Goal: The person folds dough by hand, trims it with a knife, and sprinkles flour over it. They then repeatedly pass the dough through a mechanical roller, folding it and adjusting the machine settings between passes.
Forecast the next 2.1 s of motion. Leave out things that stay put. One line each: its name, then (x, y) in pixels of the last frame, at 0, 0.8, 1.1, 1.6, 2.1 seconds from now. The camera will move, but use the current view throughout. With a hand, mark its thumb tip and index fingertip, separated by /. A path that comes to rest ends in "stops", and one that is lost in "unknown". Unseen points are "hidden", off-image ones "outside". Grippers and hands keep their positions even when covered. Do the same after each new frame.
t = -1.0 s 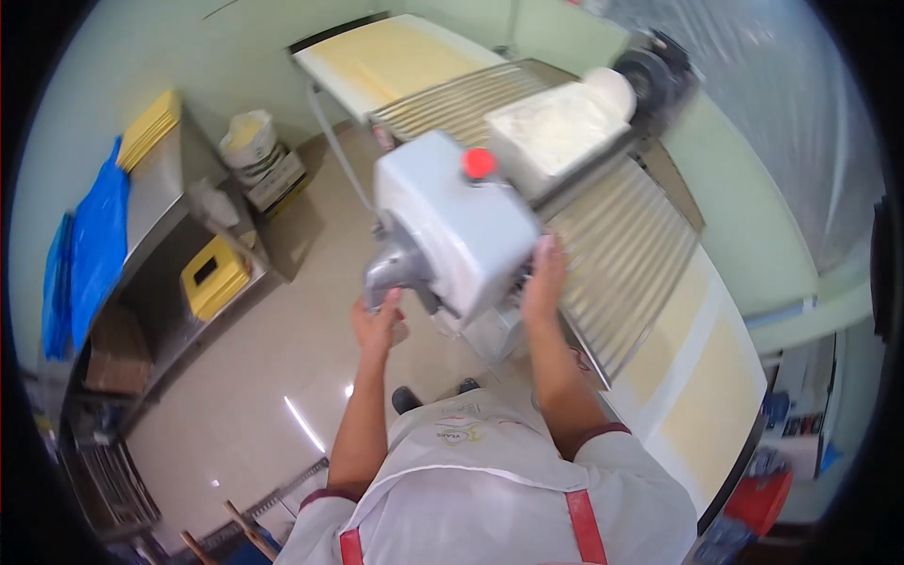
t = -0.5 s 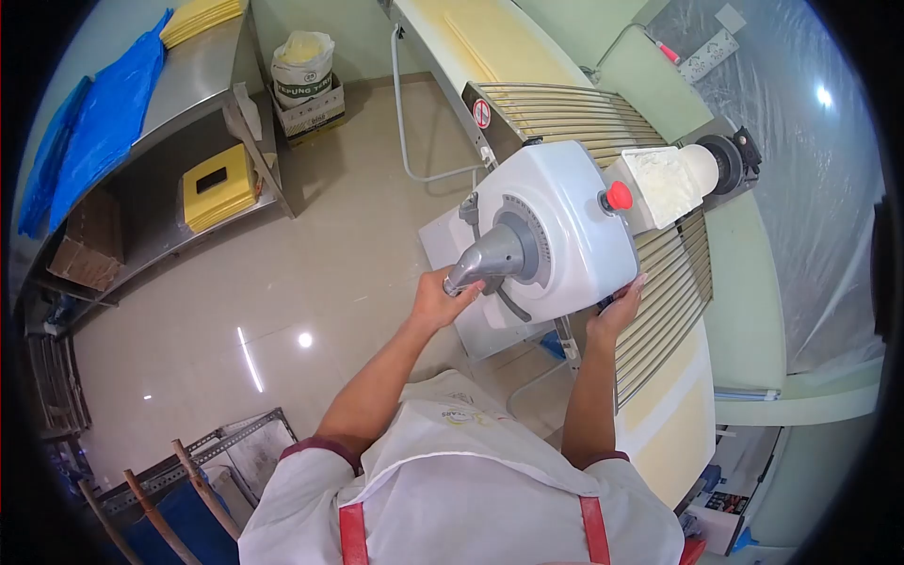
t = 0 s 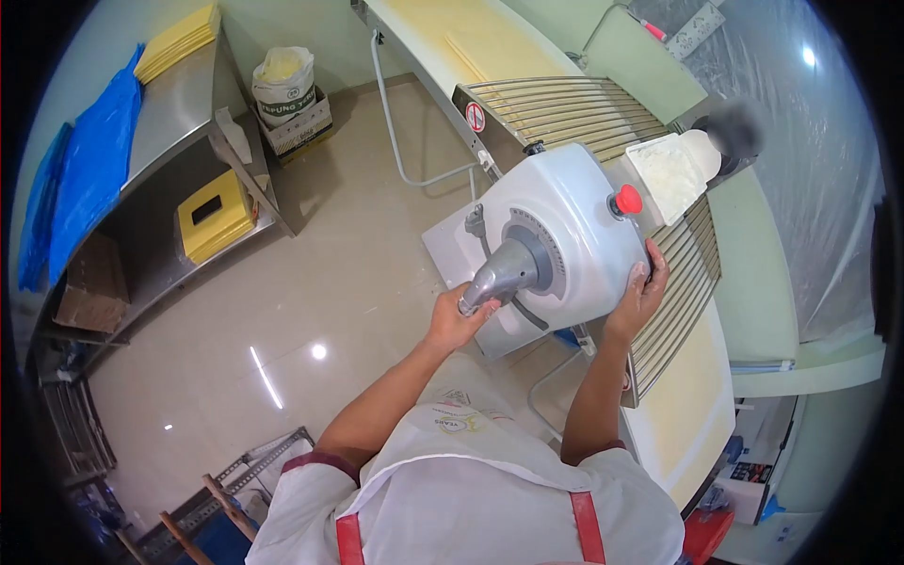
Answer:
left hand: (497, 305)/(487, 299) (500, 59)/(510, 80) (480, 60)/(485, 77) (435, 149)/(440, 153) (494, 301)/(487, 304)
right hand: (643, 264)/(651, 245) (667, 266)/(648, 259) (665, 260)/(650, 255) (665, 254)/(649, 245) (500, 159)/(511, 142)

